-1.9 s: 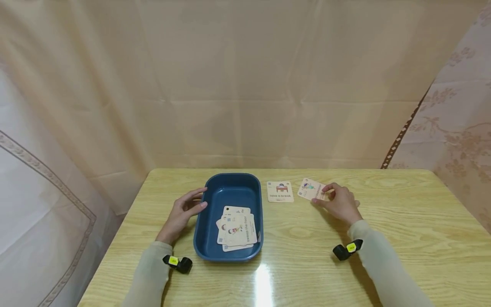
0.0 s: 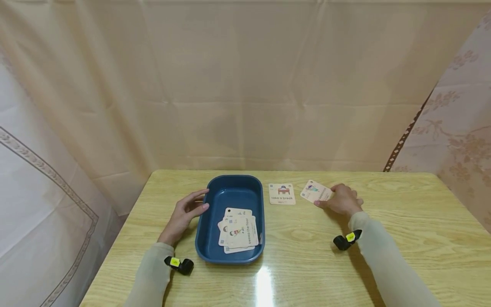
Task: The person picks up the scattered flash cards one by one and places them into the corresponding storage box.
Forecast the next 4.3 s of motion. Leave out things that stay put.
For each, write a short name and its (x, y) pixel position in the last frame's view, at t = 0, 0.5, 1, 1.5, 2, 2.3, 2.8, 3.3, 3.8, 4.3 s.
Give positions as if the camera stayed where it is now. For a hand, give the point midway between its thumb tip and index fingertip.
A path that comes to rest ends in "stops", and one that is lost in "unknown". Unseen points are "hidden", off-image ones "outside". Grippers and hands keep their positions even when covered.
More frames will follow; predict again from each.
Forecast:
"play badminton" flash card: (317, 193) (320, 195) (319, 202) (319, 209) (308, 203) (301, 199) (285, 199) (261, 211) (245, 224) (235, 233)
right hand: (324, 197) (330, 198) (334, 204) (330, 206) (321, 202) (315, 200) (299, 202) (278, 212) (272, 218) (272, 217)

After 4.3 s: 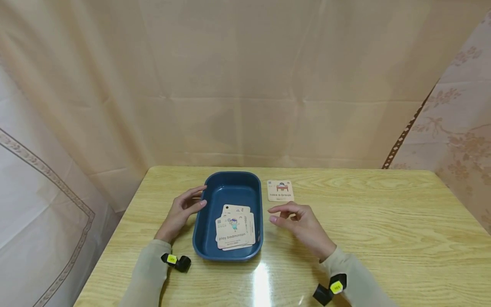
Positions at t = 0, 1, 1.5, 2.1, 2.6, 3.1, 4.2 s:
"take a break" flash card: (280, 190) (280, 190) (280, 190) (281, 191) (281, 190) (281, 190) (283, 202)
right hand: (271, 215) (288, 205) (288, 194) (286, 193) (286, 191) (287, 190) (293, 200)

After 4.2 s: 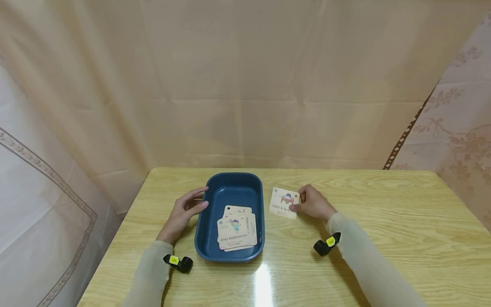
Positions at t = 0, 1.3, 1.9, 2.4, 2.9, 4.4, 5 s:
"take a break" flash card: (285, 203) (293, 205) (293, 215) (293, 207) (290, 200) (222, 226) (226, 219)
right hand: (295, 201) (304, 205) (303, 209) (302, 207) (301, 202) (264, 217) (271, 213)

